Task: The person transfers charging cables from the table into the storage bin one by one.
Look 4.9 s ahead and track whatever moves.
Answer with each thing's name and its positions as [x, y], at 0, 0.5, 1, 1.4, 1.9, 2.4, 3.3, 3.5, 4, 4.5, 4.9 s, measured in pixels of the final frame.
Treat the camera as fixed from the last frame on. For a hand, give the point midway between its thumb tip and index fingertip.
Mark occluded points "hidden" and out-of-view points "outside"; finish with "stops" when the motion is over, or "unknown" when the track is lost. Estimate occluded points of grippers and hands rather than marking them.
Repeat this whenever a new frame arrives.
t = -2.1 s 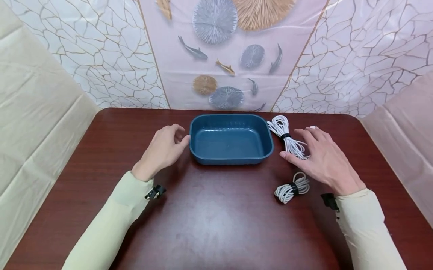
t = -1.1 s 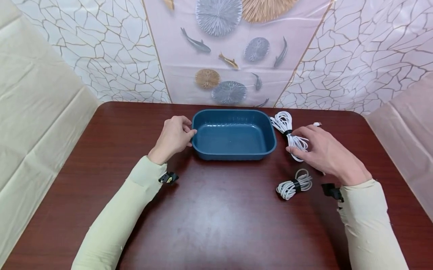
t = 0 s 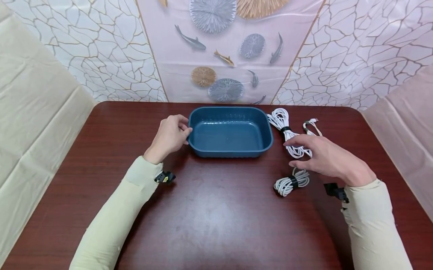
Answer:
coiled gray-white cable with black strap: [293, 182] [293, 182] [293, 182] [293, 182] [293, 182] [293, 181] [292, 180] [292, 179] [292, 178] [292, 175] [291, 171]
right hand: [291, 154] [290, 165] [291, 172] [293, 177] [292, 181] [293, 184] [294, 183] [295, 183] [295, 180] [295, 178] [292, 174]

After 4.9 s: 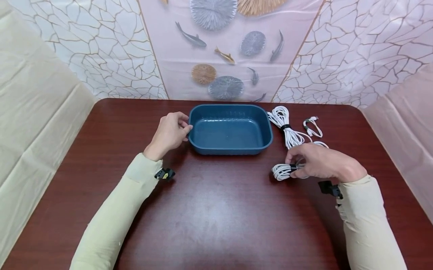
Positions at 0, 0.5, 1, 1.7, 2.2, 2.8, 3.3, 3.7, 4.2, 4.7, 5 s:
coiled gray-white cable with black strap: [290, 169] [290, 166] [290, 163] [287, 157] [284, 154] [282, 149] [277, 145] [275, 141] [273, 138] [271, 135] [269, 133]
right hand: [292, 171] [292, 169] [291, 165] [289, 160] [286, 157] [283, 153] [280, 147] [277, 143] [275, 140] [274, 135] [272, 134]

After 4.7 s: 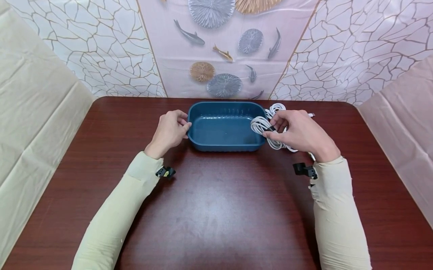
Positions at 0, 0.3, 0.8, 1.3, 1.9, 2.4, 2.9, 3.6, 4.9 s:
coiled gray-white cable with black strap: [269, 131] [267, 130] [265, 126] [263, 122] [258, 118] [259, 117] [257, 116] [254, 116] [251, 119]
right hand: [271, 132] [269, 130] [268, 126] [267, 121] [263, 117] [263, 115] [262, 114] [259, 115] [256, 115]

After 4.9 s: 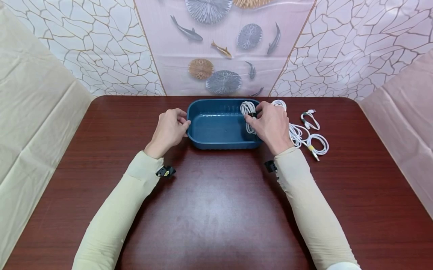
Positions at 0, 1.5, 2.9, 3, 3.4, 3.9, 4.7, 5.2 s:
coiled gray-white cable with black strap: [250, 116] [250, 121] stops
right hand: [255, 113] [255, 124] stops

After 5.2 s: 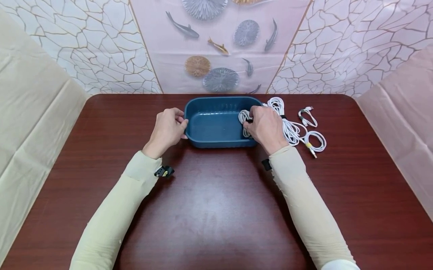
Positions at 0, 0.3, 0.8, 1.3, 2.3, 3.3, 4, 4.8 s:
right hand: [253, 122] [252, 120] [253, 121] [254, 119] [264, 119] [275, 114] [284, 112] [293, 110]

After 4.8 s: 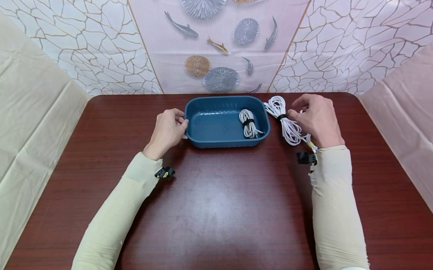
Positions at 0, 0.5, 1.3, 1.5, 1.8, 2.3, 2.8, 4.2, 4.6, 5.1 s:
right hand: [294, 109] [300, 108] [307, 110] [307, 111] [308, 112] [308, 115] [311, 117] [310, 120] stops

